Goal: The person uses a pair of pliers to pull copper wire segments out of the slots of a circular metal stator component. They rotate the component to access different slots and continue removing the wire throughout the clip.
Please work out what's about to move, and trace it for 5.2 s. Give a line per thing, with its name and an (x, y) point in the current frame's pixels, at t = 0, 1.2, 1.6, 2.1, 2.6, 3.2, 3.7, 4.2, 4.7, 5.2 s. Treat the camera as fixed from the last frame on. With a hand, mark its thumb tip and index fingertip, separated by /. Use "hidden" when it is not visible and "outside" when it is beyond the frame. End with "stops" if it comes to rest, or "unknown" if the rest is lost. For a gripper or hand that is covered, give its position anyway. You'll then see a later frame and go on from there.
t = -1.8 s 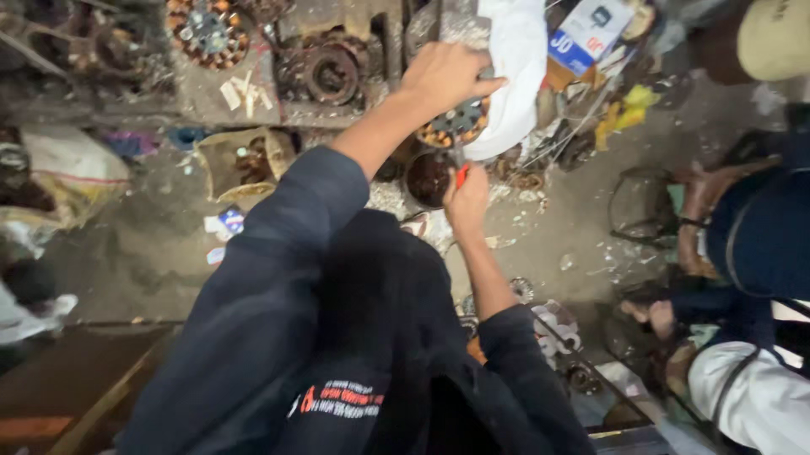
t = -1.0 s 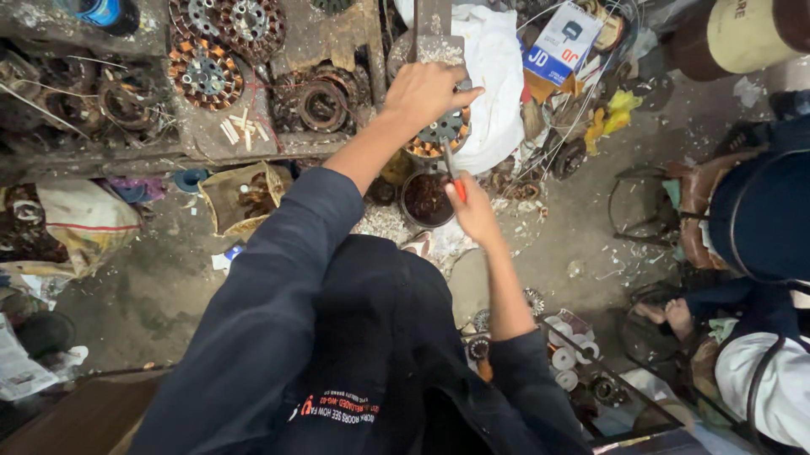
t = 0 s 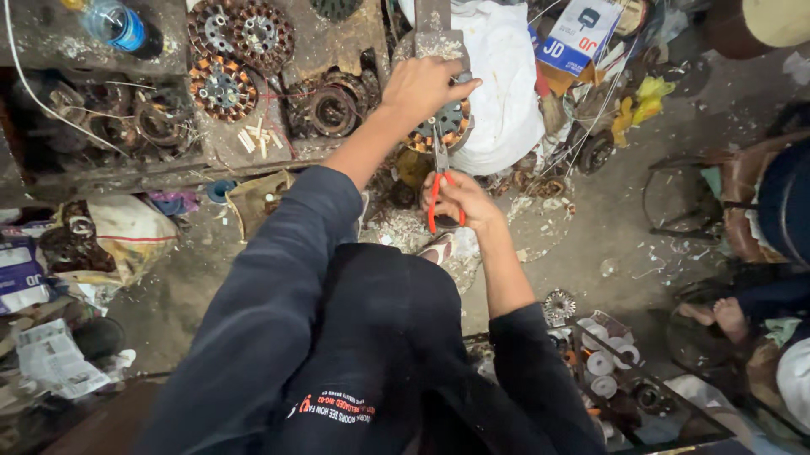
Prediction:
red-handled pliers: (442, 177) (459, 161) (458, 174) (464, 286) (468, 219) (463, 181) (457, 189) (456, 181) (457, 192) (434, 183)
round metal stator with copper windings: (438, 120) (434, 119) (442, 134) hidden hidden (447, 134) (443, 135) (442, 130) stops
right hand: (440, 185)/(428, 186) (463, 181)/(467, 174) (465, 181)/(470, 166) (463, 280)/(466, 276) (465, 232)/(469, 229) (468, 203)/(469, 189) (453, 197)/(464, 184) (455, 188)/(461, 182) (453, 199)/(453, 189) (439, 186)/(427, 190)

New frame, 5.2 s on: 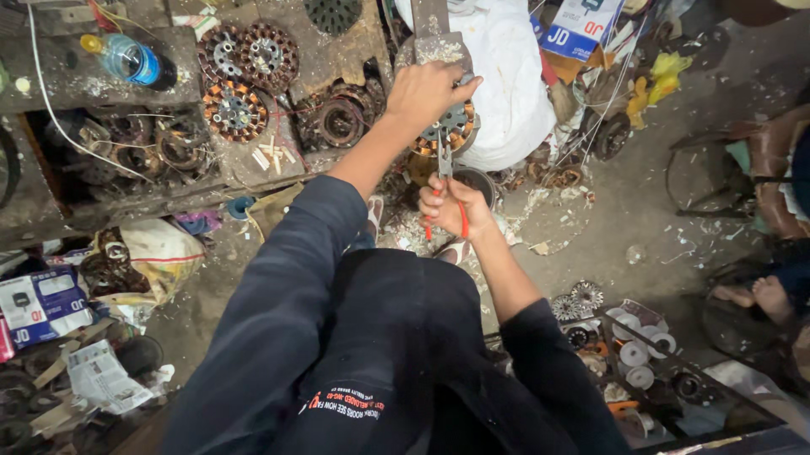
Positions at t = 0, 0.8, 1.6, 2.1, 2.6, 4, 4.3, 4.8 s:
red-handled pliers: (444, 179) (453, 178) (450, 168) (492, 247) (514, 263) (453, 198) stops
right hand: (450, 181)/(439, 187) (438, 200)/(447, 187) (457, 180)/(461, 170) (491, 268)/(494, 256) (508, 259)/(507, 257) (457, 204)/(445, 209) (452, 204)/(441, 213) (454, 210)/(456, 197)

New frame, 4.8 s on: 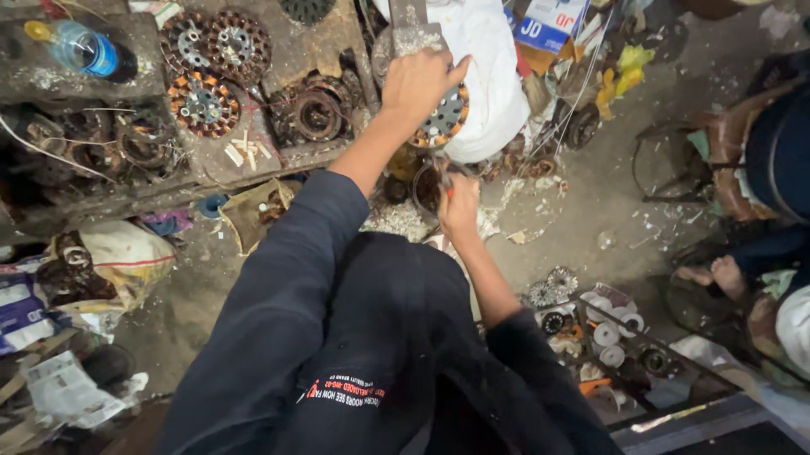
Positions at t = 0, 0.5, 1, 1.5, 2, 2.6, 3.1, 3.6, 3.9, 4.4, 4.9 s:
red-handled pliers: (444, 178) (481, 293) (483, 224) (453, 173) (442, 177) (444, 176) (454, 172) (480, 290) (496, 246) (448, 164) (434, 172)
left hand: (473, 62)/(445, 72) (464, 62)/(440, 67) (434, 42)/(421, 53) (466, 65)/(449, 67) (469, 76)/(450, 81) (463, 59)/(445, 64) (460, 56)/(439, 59) unknown
right hand: (446, 190)/(448, 176) (471, 281)/(471, 284) (477, 223)/(473, 222) (453, 184)/(462, 177) (440, 176)/(443, 175) (447, 174)/(438, 180) (452, 175)/(455, 162) (474, 282)/(472, 287) (490, 237)/(490, 237) (443, 179)/(452, 175) (429, 172)/(428, 175)

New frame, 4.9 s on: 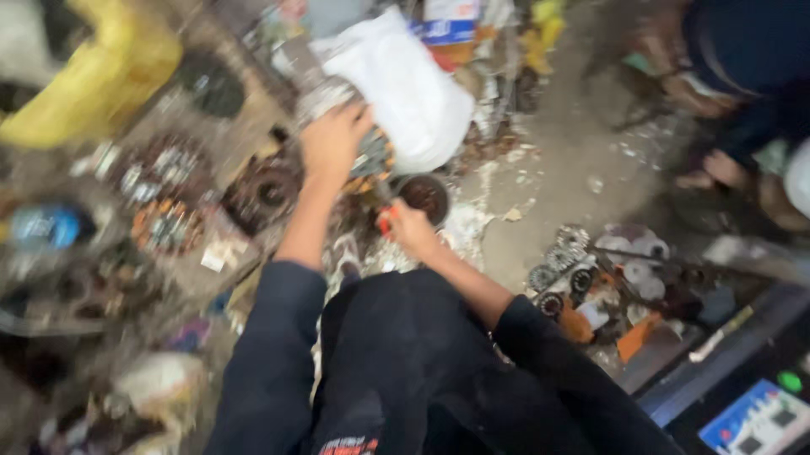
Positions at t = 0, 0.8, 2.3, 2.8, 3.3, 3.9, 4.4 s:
red-handled pliers: (386, 212) (377, 191) (398, 204) (426, 224) (488, 285) (407, 203) (395, 193)
left hand: (368, 110)/(357, 108) (341, 95)/(332, 103) (357, 96)/(347, 107) unknown
right hand: (382, 215)/(383, 217) (371, 202)/(376, 202) (389, 207)/(393, 215) (431, 237)/(428, 228) (476, 274)/(474, 279) (409, 213)/(414, 206) (398, 202)/(403, 196)

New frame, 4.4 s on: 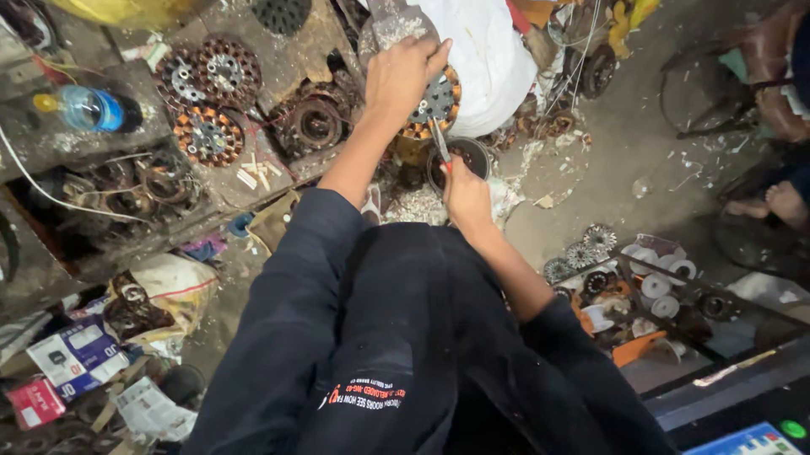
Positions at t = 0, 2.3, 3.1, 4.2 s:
red-handled pliers: (444, 155) (523, 278) (456, 144) (446, 157)
right hand: (445, 166)/(451, 161) (512, 262)/(508, 264) (456, 162)/(465, 161) (442, 154)/(438, 166)

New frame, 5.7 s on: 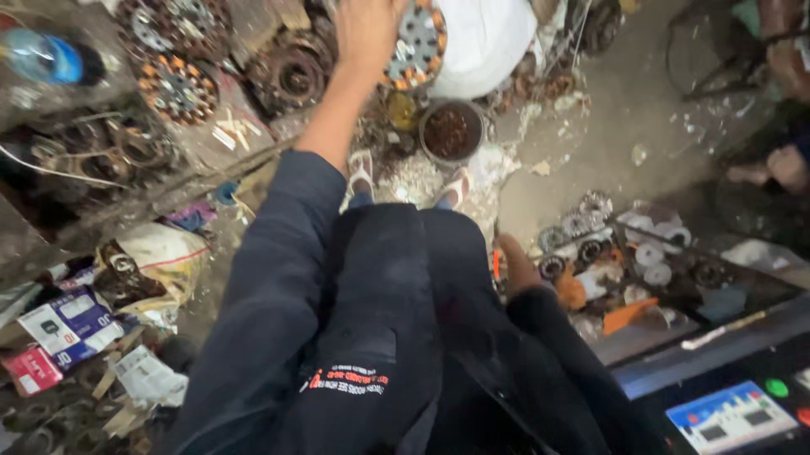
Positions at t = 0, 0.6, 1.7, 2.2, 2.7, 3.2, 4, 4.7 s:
red-handled pliers: (496, 254) (441, 151) (433, 146) (431, 125) (489, 219) (462, 174) (438, 141) (443, 142)
round metal stator with copper windings: hidden (405, 67) (408, 67) (402, 66) hidden hidden (408, 83) (409, 78)
right hand: (484, 237)/(483, 240) (439, 163)/(442, 157) (434, 138)/(426, 146) (427, 128)/(431, 121) (483, 226)/(486, 222) (461, 186)/(467, 183) (440, 149)/(446, 138) (432, 152)/(436, 146)

